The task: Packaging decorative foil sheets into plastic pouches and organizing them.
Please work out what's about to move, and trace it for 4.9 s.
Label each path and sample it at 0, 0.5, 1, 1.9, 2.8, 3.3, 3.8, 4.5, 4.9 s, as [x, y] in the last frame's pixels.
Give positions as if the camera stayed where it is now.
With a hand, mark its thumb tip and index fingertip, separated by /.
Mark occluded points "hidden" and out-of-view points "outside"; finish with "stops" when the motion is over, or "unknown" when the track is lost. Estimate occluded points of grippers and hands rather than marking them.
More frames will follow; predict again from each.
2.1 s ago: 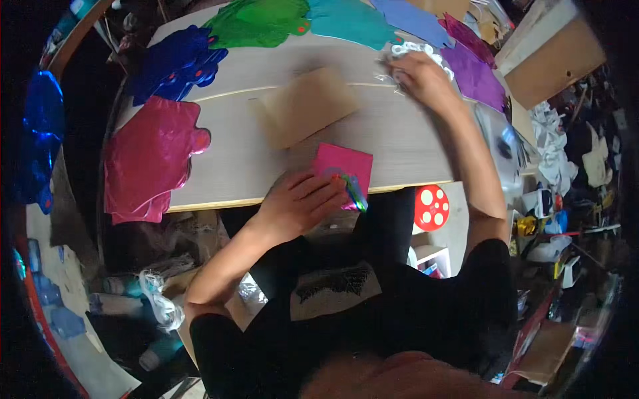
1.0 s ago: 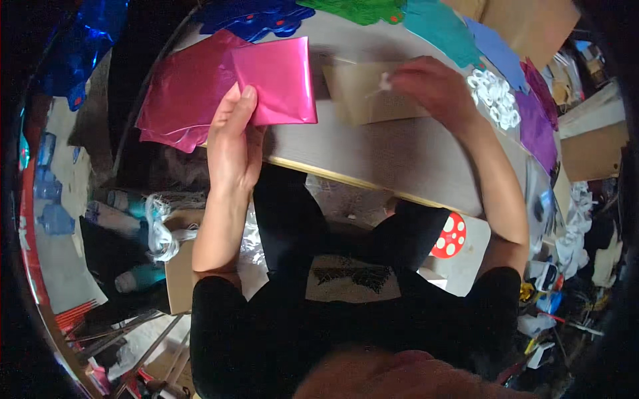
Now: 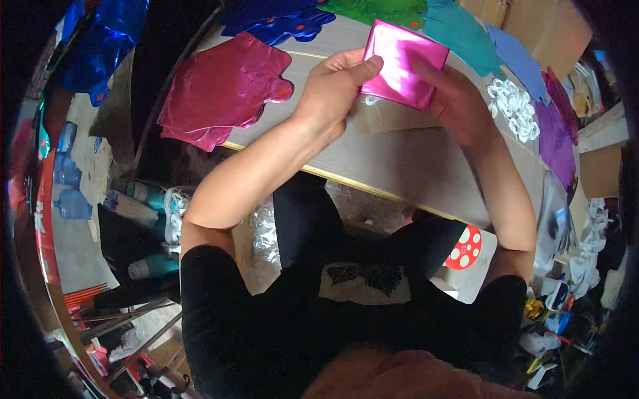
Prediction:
folded pink foil sheet: [404, 66] [407, 96] [384, 94] [382, 93] [410, 130] [409, 129] [397, 118] [381, 112] [380, 110]
cardboard backing card with blue barcode flap: [391, 108] [384, 103] [384, 100] [391, 97] [422, 127] [417, 131] [416, 121] [402, 116] [399, 115]
left hand: [378, 60]/[388, 57] [341, 100]/[332, 66] [354, 105]/[338, 74] [367, 100]/[358, 86] [392, 122]/[387, 110] [393, 117]/[386, 106] [383, 108]/[381, 95] [363, 101]/[359, 94] [365, 100]/[361, 91]
right hand: [425, 60]/[403, 56] [409, 90]/[402, 81] [384, 94]/[384, 90] [380, 94]/[387, 83] [449, 91]/[462, 82] [437, 128]/[436, 106] [458, 153]/[464, 130] [542, 248]/[545, 239] [562, 237]/[565, 236]

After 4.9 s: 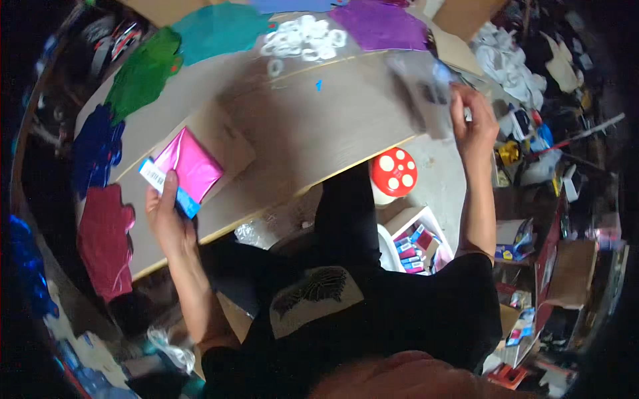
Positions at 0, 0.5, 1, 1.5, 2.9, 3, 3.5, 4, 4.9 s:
folded pink foil sheet: [188, 167] [205, 213] [190, 192] [202, 185] [213, 156] [212, 155] [215, 157] [217, 158] [218, 171]
cardboard backing card with blue barcode flap: [203, 157] [219, 205] [204, 189] [216, 181] [229, 160] [229, 158] [229, 160] [232, 161] [233, 174]
clear plastic pouch with black print: [427, 92] [264, 155] [258, 156] [263, 150] [270, 155] [271, 157] [275, 156] [275, 161] [271, 171]
left hand: [170, 173]/[165, 167] [187, 216]/[180, 210] [173, 191]/[170, 189] [187, 181]/[181, 181] [198, 150]/[192, 142] [197, 148]/[191, 140] [201, 149]/[192, 142] [205, 149]/[196, 140] [210, 155]/[204, 144]
right hand: [454, 96]/[455, 92] [266, 164]/[265, 159] [249, 167]/[254, 161] [274, 165]/[239, 117] [261, 160]/[236, 157] [260, 157]/[236, 155] [261, 153]/[243, 157] [253, 157]/[243, 157] [245, 175]/[235, 162]

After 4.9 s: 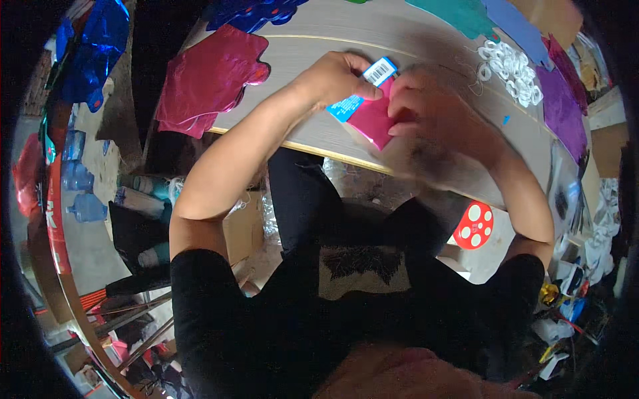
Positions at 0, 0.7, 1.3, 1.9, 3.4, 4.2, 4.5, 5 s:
folded pink foil sheet: [374, 113] [388, 122] [386, 128] [375, 124] [403, 115] [405, 130] stops
cardboard backing card with blue barcode flap: [385, 126] [399, 131] [397, 135] [388, 130] [395, 92] [395, 107] [394, 106] [390, 105]
clear plastic pouch with black print: [427, 155] [438, 155] [429, 144] [414, 132] [389, 65] [393, 73] [391, 72] [386, 79]
left hand: [380, 95]/[378, 81] [383, 108]/[379, 95] [379, 113]/[370, 101] [362, 109]/[355, 96] outside [371, 25]/[362, 22] [370, 17]/[365, 16] [373, 16]/outside
right hand: [401, 137]/[402, 121] [410, 165]/[431, 95] [399, 175]/[398, 86] [395, 166]/[375, 84] [436, 141]/[431, 135] [436, 155]/[437, 148] stops

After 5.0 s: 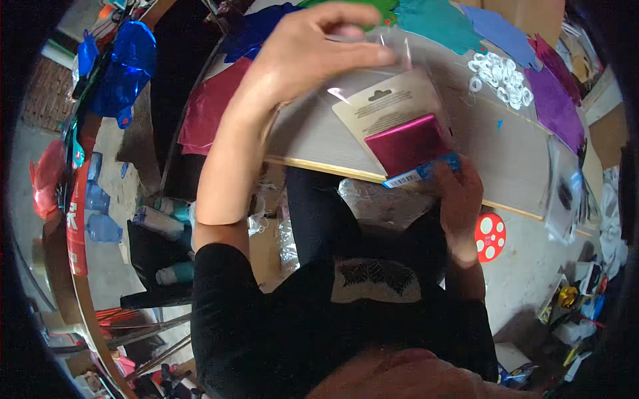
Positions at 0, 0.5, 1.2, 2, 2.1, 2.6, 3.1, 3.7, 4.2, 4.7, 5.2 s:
folded pink foil sheet: [408, 146] [405, 126] [404, 107] [405, 98] [412, 100] [420, 102] [417, 105] [425, 103] [416, 107] [412, 107] [415, 101]
cardboard backing card with blue barcode flap: [396, 125] [395, 106] [396, 86] [402, 76] [409, 79] [416, 82] [415, 84] [423, 84] [413, 87] [408, 95] [412, 88]
clear plastic pouch with black print: [389, 100] [392, 100] [395, 81] [401, 70] [409, 73] [416, 77] [413, 79] [422, 79] [411, 83] [406, 93] [411, 86]
left hand: [373, 48]/[359, 12] [399, 155]/[401, 141] [398, 144]/[396, 133] [382, 140]/[383, 129] [384, 139]/[383, 131] [381, 140]/[378, 136] [379, 138]/[374, 138] [383, 133]/[375, 128] [390, 140]/[386, 120] [385, 146]/[394, 129] [383, 142]/[390, 125]
right hand: [440, 165]/[440, 155] [436, 148]/[437, 140] [437, 136]/[431, 127] [430, 133]/[426, 121] [423, 134]/[420, 122] [427, 136]/[429, 125] [422, 140]/[427, 129] [425, 143]/[433, 131] [423, 144]/[429, 133] [426, 140]/[427, 132] [428, 137]/[430, 132]

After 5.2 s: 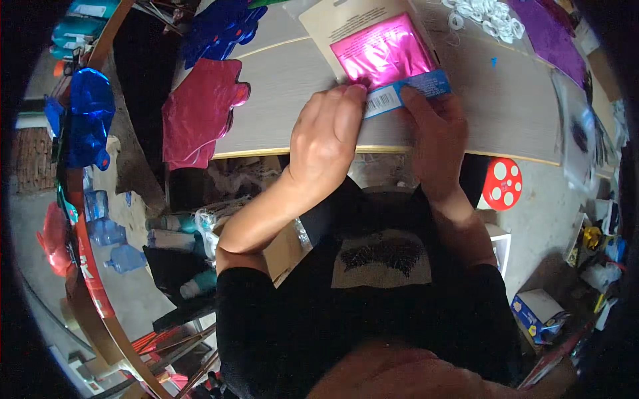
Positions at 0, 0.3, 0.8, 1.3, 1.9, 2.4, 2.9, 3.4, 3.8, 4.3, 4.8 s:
folded pink foil sheet: [382, 54] [382, 54] [365, 58] [367, 64] [379, 103] [382, 103] [383, 102] [383, 107] [374, 111] [370, 103] [356, 94]
cardboard backing card with blue barcode flap: [374, 40] [372, 36] [353, 41] [353, 47] [361, 106] [361, 107] [363, 105] [371, 102] [363, 100] [361, 95] [348, 87]
clear plastic pouch with black print: [372, 37] [369, 31] [347, 36] [347, 42] [357, 104] [358, 103] [360, 101] [367, 97] [360, 97] [359, 92] [347, 84]
left hand: [355, 110]/[357, 89] [363, 119]/[363, 101] [394, 95]/[395, 73] [411, 94]/[410, 86] [402, 114]/[397, 117] [404, 118]/[402, 114] [405, 121]/[404, 115] [408, 126]/[410, 117] [372, 144]/[367, 142] [357, 153]/[369, 155] [361, 153]/[366, 161]
right hand: [409, 92]/[410, 85] [412, 89]/[411, 83] [413, 84]/[402, 79] [419, 91]/[406, 84] [409, 124]/[421, 142] [409, 126]/[430, 144] [422, 117]/[425, 103] [438, 153]/[428, 136] [428, 149]/[419, 135] [425, 143]/[403, 123] [408, 139]/[389, 125]

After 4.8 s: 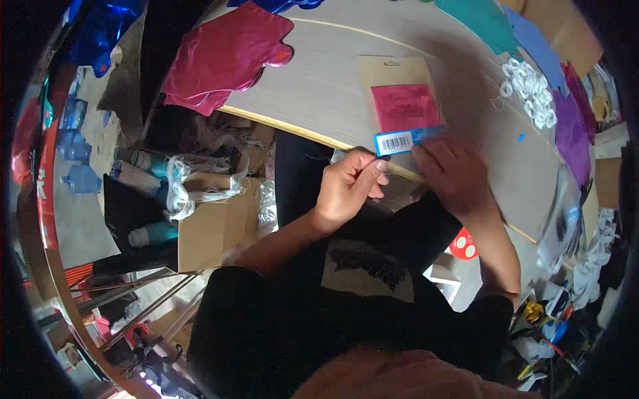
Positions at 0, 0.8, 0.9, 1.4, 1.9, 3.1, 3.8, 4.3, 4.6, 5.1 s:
cardboard backing card with blue barcode flap: [401, 98] [408, 106] [408, 106] [413, 100] [414, 104] [404, 95] [405, 96] stops
clear plastic pouch with black print: [401, 95] [409, 103] [409, 103] [413, 98] [415, 102] [405, 93] [406, 94] [409, 101] stops
thin clear straw: hidden hidden hidden hidden [440, 168] [452, 126] [439, 94] [443, 97] stops
left hand: [383, 162]/[382, 170] [356, 129]/[346, 140] [364, 138]/[354, 146] [402, 152]/[403, 128] [401, 143]/[402, 129] [406, 159]/[408, 135] [404, 169]/[409, 136] [386, 188]/[403, 141] [387, 184]/[403, 141] [387, 180]/[400, 140]
right hand: [429, 168]/[420, 149] [557, 180]/[561, 175] [560, 166]/[564, 165] [563, 192]/[563, 191] [469, 192]/[469, 179] [460, 149]/[468, 144] [463, 146]/[474, 135] [448, 175]/[445, 161] [447, 179]/[446, 171] [436, 181]/[429, 164]

